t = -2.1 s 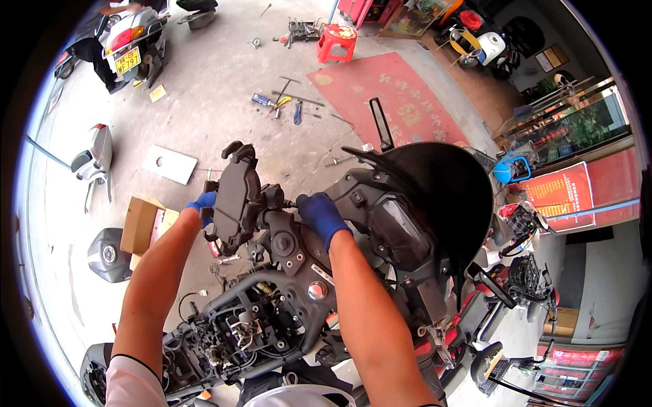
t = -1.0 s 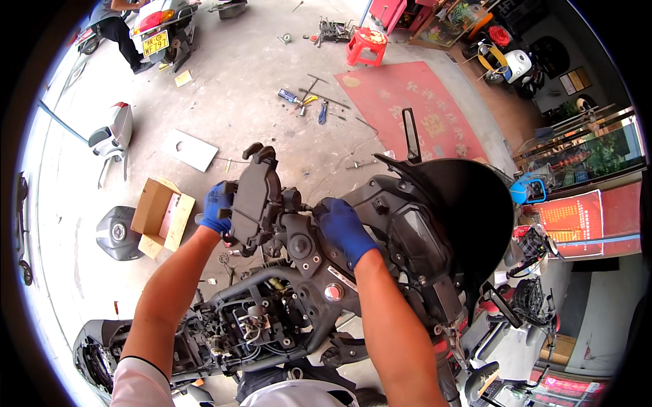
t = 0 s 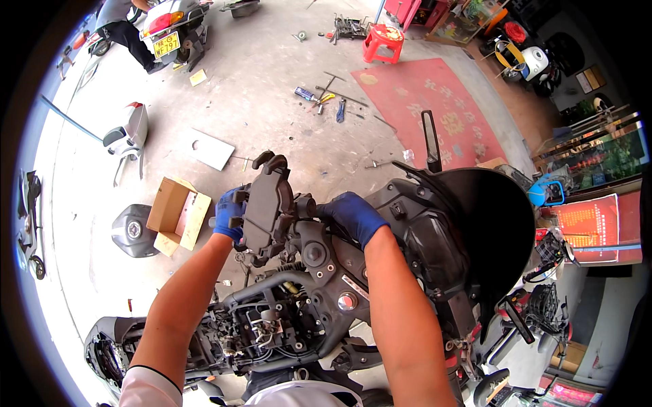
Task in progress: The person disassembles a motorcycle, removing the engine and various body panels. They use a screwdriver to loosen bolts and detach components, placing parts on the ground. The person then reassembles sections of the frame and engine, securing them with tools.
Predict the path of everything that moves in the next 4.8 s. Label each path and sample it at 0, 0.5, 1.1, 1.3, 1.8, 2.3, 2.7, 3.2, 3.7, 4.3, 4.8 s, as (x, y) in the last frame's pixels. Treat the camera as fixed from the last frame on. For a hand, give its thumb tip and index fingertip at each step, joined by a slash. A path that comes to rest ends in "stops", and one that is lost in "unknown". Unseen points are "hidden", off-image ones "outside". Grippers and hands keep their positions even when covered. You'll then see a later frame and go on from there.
black motorcycle handlebar assembly with phone mount: (350, 288) (349, 288) (349, 287) (352, 285) (355, 284) (346, 258) (358, 267) (356, 259) (364, 260) (341, 252) (295, 288)
left hand: (247, 198)/(248, 191) (250, 201)/(248, 193) (251, 200)/(251, 191) (245, 197)/(248, 192) (250, 195)/(251, 191) (246, 185)/(246, 184) (247, 196)/(240, 188) (174, 270)/(173, 266) (268, 360)/(270, 351) (371, 401)/(375, 391) outside
right hand: (326, 224)/(313, 219) (312, 210)/(317, 222) (313, 211)/(317, 221) (312, 208)/(317, 219) (319, 207)/(326, 220) (469, 380)/(478, 379) (390, 402)/(389, 404) outside/(351, 400) (362, 394)/(372, 386) (403, 406)/(401, 401) (453, 349)/(453, 347)

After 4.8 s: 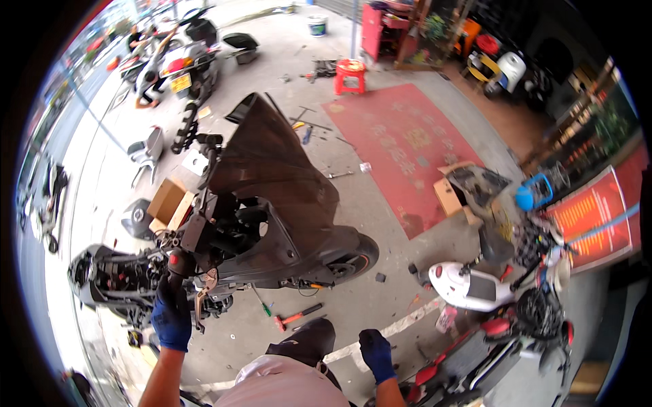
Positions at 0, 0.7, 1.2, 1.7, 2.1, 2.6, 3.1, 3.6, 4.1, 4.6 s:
black motorcycle handlebar assembly with phone mount: (199, 209) (199, 230) (212, 191) (212, 191) (212, 191) (212, 191) (212, 191) (219, 190) stops
left hand: (181, 291)/(169, 276) (179, 309)/(166, 304) (215, 257)/(201, 262) (286, 105)/(282, 109) (246, 80)/(237, 88) (229, 133)/(234, 144) (227, 175)/(227, 185) (226, 160)/(228, 171) stops
right hand: (364, 335)/(365, 333) (442, 211)/(441, 209) (441, 162)/(439, 161) (330, 99)/(331, 101) (259, 108)/(260, 111) (169, 147)/(171, 153) (199, 171)/(207, 176) (227, 172)/(232, 171) (230, 170)/(230, 176) (240, 173)/(234, 177)

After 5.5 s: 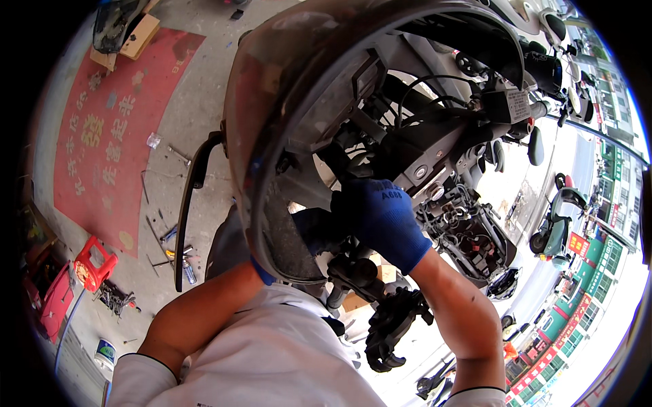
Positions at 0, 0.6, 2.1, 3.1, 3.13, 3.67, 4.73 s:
black motorcycle handlebar assembly with phone mount: (428, 176) (427, 175) (429, 178) (439, 190) (434, 188) (425, 185) (484, 165)
left hand: (328, 244)/(341, 226) (321, 232)/(333, 219) (350, 209)/(344, 205) (204, 237)/(202, 228) (182, 243)/(179, 237) (143, 262)/(147, 264) (98, 68)/(99, 74)
right hand: (340, 197)/(350, 201) (345, 206)/(355, 205) (374, 304)/(368, 301) (339, 259)/(310, 230) (339, 261)/(308, 228) (337, 259)/(333, 244) (208, 101)/(212, 104)

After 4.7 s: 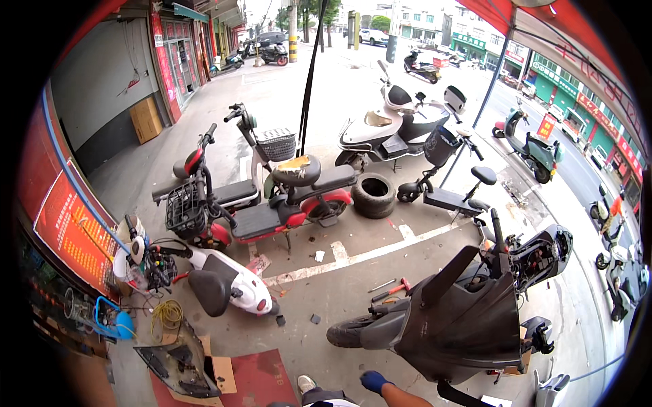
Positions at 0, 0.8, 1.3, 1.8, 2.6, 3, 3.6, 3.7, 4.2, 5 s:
left hand: outside (291, 238)/(291, 241) (324, 204)/(324, 206) (458, 190)/(455, 192) (514, 274)/(515, 272) (511, 274)/(513, 272) (516, 276)/(517, 277) stops
right hand: (361, 381)/(362, 381) (402, 277)/(398, 281) (439, 214)/(435, 216) (463, 271)/(463, 267) (474, 286)/(473, 286) (473, 283)/(468, 288) (478, 284)/(476, 287) (476, 286)/(474, 289) (474, 285)/(471, 288) (468, 294)/(465, 299)

